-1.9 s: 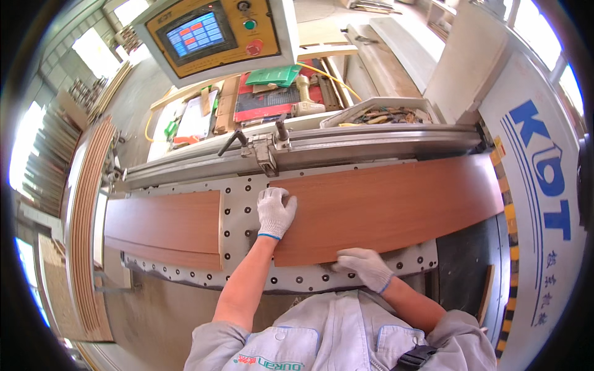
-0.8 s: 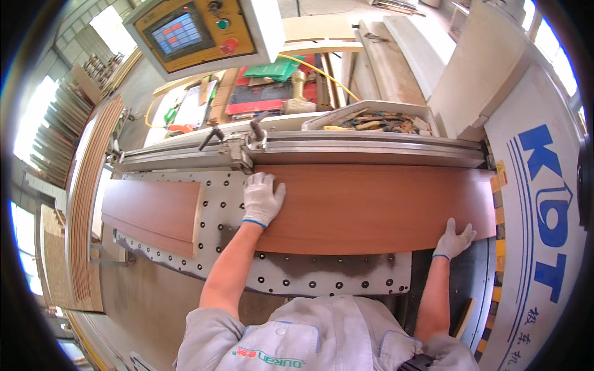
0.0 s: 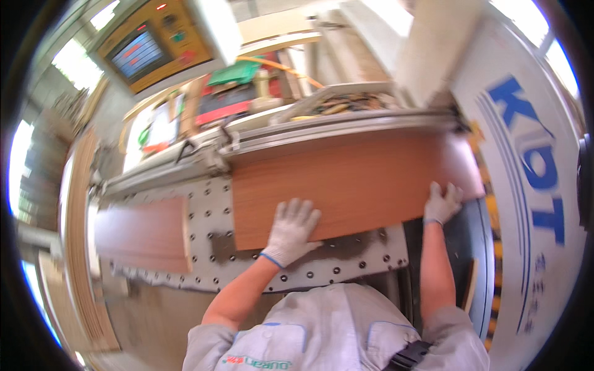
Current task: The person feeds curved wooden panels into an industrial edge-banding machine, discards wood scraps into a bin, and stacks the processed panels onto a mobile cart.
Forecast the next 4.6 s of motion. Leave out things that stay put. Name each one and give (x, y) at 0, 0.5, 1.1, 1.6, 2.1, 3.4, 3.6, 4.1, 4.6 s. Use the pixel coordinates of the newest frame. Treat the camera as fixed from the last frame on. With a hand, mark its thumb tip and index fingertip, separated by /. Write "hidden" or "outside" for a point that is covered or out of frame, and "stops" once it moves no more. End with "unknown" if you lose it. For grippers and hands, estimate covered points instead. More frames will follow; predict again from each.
long reddish-brown wooden panel: (357, 185) (361, 179) (370, 254) (304, 300) (198, 312) (133, 283) (201, 308) (240, 322) (305, 294)
left hand: (318, 245)/(317, 212) (276, 228)/(271, 199) (292, 268)/(279, 257) (207, 318)/(210, 311) (103, 316)/(104, 311) (107, 315)/(108, 307) (121, 317)/(122, 307) (147, 335)/(150, 324) (190, 327)/(193, 312)
right hand: (437, 185)/(450, 186) (370, 245)/(392, 232) (400, 277)/(394, 265) (323, 325)/(321, 307) (232, 367)/(218, 352) (231, 345)/(218, 345) (264, 334)/(252, 336) (308, 327)/(304, 319) (406, 284)/(410, 271)

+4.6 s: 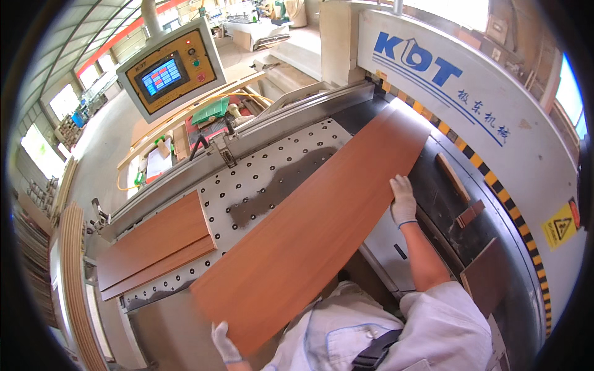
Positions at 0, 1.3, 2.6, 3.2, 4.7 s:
long reddish-brown wooden panel: (320, 223) (316, 140) (335, 121) (345, 127) (334, 129)
left hand: (223, 324)/(221, 309) (275, 172)/(257, 163) (308, 189)/(298, 162) (303, 189)/(295, 161) (270, 135)/(253, 119)
right hand: (395, 194)/(391, 181) (365, 141)/(388, 138) (411, 164)/(421, 162) (436, 183)/(446, 173) (389, 134)/(400, 130)

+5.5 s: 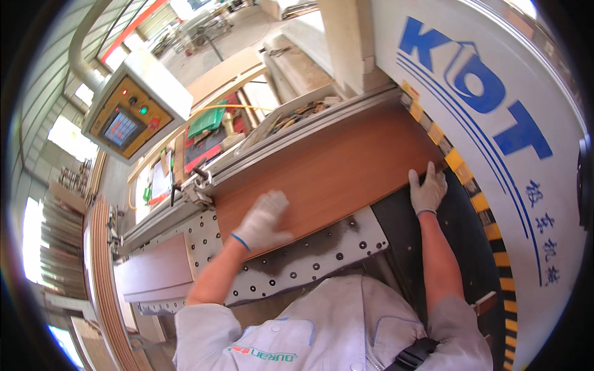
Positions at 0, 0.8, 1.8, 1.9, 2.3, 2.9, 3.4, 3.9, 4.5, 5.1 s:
long reddish-brown wooden panel: (325, 176) (303, 190) (254, 222) (254, 222) (254, 222) (254, 222) (254, 222) (254, 222) (259, 205) (261, 208)
stack of reddish-brown wooden panels: (153, 271) (153, 271) (139, 291) (136, 293) (132, 298) (128, 283) (133, 279) (141, 295) (152, 290) (146, 276)
left hand: (283, 228)/(275, 195) (273, 253)/(245, 227) (210, 285)/(194, 281) (210, 295)/(194, 292) (205, 304)/(215, 304) (188, 260)/(176, 245) (141, 263)/(146, 264) (157, 299)/(153, 301) (191, 288)/(178, 289) (180, 266)/(170, 268)
right hand: (411, 172)/(431, 162) (418, 168)/(436, 159) (341, 182)/(353, 162) (279, 212)/(281, 191) (203, 286)/(192, 261) (186, 225)/(176, 215) (188, 235)/(176, 223) (226, 303)/(213, 296) (239, 238)/(242, 219) (254, 233)/(251, 214)

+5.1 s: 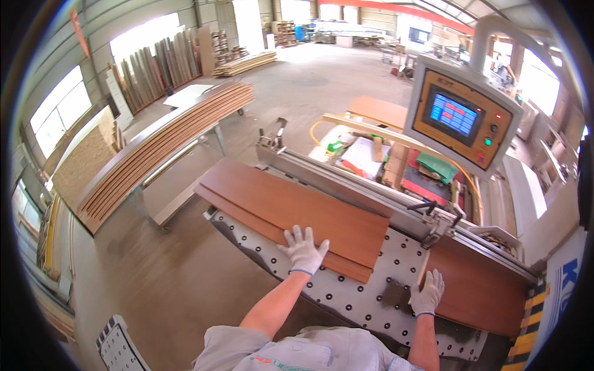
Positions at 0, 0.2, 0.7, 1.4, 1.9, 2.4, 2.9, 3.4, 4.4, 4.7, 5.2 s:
long reddish-brown wooden panel: (475, 288) (476, 287) (477, 288) (480, 308) (473, 324) (403, 294) (309, 218) (297, 204) (382, 233) hidden hidden
stack of reddish-brown wooden panels: (292, 215) (297, 212) (299, 208) (307, 207) (307, 207) (307, 207) (307, 207) hidden hidden hidden hidden
left hand: (325, 242)/(305, 228) (327, 238)/(308, 224) (325, 237)/(308, 222) (365, 329)/(366, 332) (402, 343)/(400, 346) (297, 270)/(304, 267) (205, 180)/(214, 180) (223, 189)/(215, 187) (443, 322)/(456, 307) (490, 320)/(498, 305) (513, 316)/(519, 304)
right hand: (416, 286)/(429, 272) (418, 287)/(431, 273) (418, 289)/(432, 274) (404, 307)/(416, 290) (416, 354)/(421, 347) (463, 346)/(473, 354) (401, 302)/(420, 307) (342, 273)/(370, 272) (474, 362)/(485, 365) (492, 351)/(504, 352) (502, 348)/(503, 353)

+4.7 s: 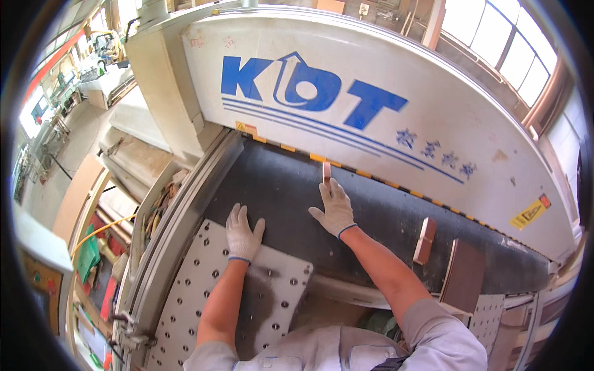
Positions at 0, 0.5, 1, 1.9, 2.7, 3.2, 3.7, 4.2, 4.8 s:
short reddish-brown wooden panel: hidden hidden (313, 185) (325, 192) (346, 205) stops
small wood scrap blocks: (424, 241) (424, 241) (424, 241) (421, 250) (422, 324) hidden hidden hidden hidden
green and black scrap bucket: (381, 325) (381, 325) (381, 325) (381, 325) (381, 325) (359, 340) (365, 349) (356, 356) (402, 347)
left hand: (261, 223)/(244, 208) (278, 156)/(267, 145) (297, 202)/(286, 190) (320, 195)/(303, 177) (420, 325)/(420, 318) (391, 315)/(387, 311) (384, 311)/(384, 312) (364, 325)/(363, 327) (415, 316)/(411, 317)
right hand: (313, 210)/(324, 186) (318, 173)/(327, 166) (345, 205)/(353, 199) (422, 250)/(432, 230) (415, 354)/(416, 356) (395, 362)/(393, 363) (409, 355)/(408, 355) outside (429, 363)/(428, 361)

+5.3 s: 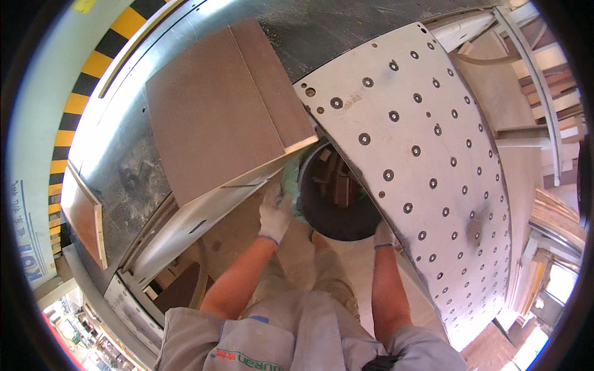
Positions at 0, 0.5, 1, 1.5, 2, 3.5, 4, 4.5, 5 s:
short reddish-brown wooden panel: (84, 213) (84, 213) (87, 221) (135, 263) (302, 315) hidden hidden hidden hidden
green and black scrap bucket: (334, 193) (330, 205) (330, 205) (330, 205) hidden hidden hidden hidden hidden
left hand: (288, 195)/(282, 185) (130, 253)/(120, 251) (112, 237)/(105, 239) (192, 305)/(190, 287) (229, 279)/(234, 255) outside outside outside outside
right hand: (397, 204)/(400, 199) (362, 222)/(372, 215) (107, 211)/(105, 177) (224, 265)/(231, 238) (423, 320)/(425, 294) outside outside/(203, 363) (189, 358)/(191, 352) outside

